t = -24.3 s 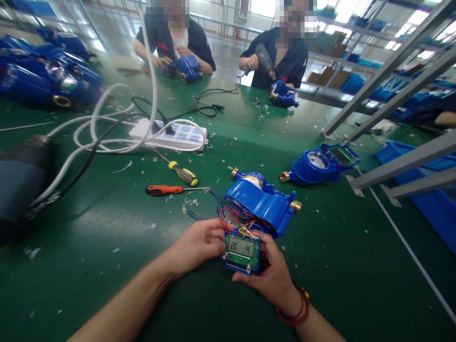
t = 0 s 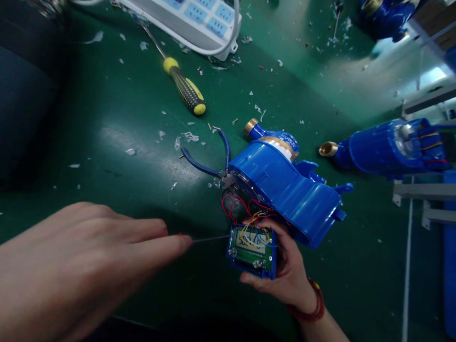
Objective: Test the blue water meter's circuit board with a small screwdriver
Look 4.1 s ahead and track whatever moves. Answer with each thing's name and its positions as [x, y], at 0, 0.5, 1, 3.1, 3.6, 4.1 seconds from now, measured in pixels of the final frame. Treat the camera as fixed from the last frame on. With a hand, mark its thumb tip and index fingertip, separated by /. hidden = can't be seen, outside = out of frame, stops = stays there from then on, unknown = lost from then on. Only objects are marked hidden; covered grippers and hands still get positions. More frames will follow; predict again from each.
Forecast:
orange-handled screwdriver: hidden hidden [172, 267] hidden hidden [179, 292]
right hand: [241, 284]/[257, 227] [237, 287]/[254, 229] [238, 287]/[256, 227] [244, 263]/[253, 227] [242, 265]/[252, 230] [239, 263]/[252, 232]

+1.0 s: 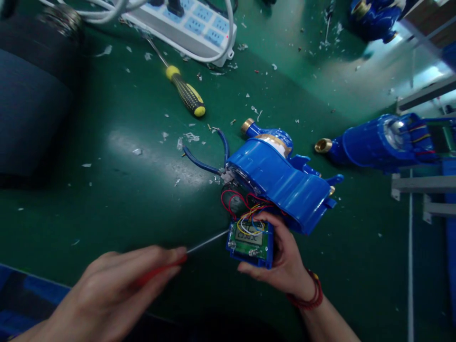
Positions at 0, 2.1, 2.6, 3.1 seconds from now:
orange-handled screwdriver: [177, 257] hidden hidden [183, 282]
right hand: [238, 276]/[254, 219] [244, 255]/[252, 219] [243, 256]/[251, 222] [240, 254]/[251, 223]

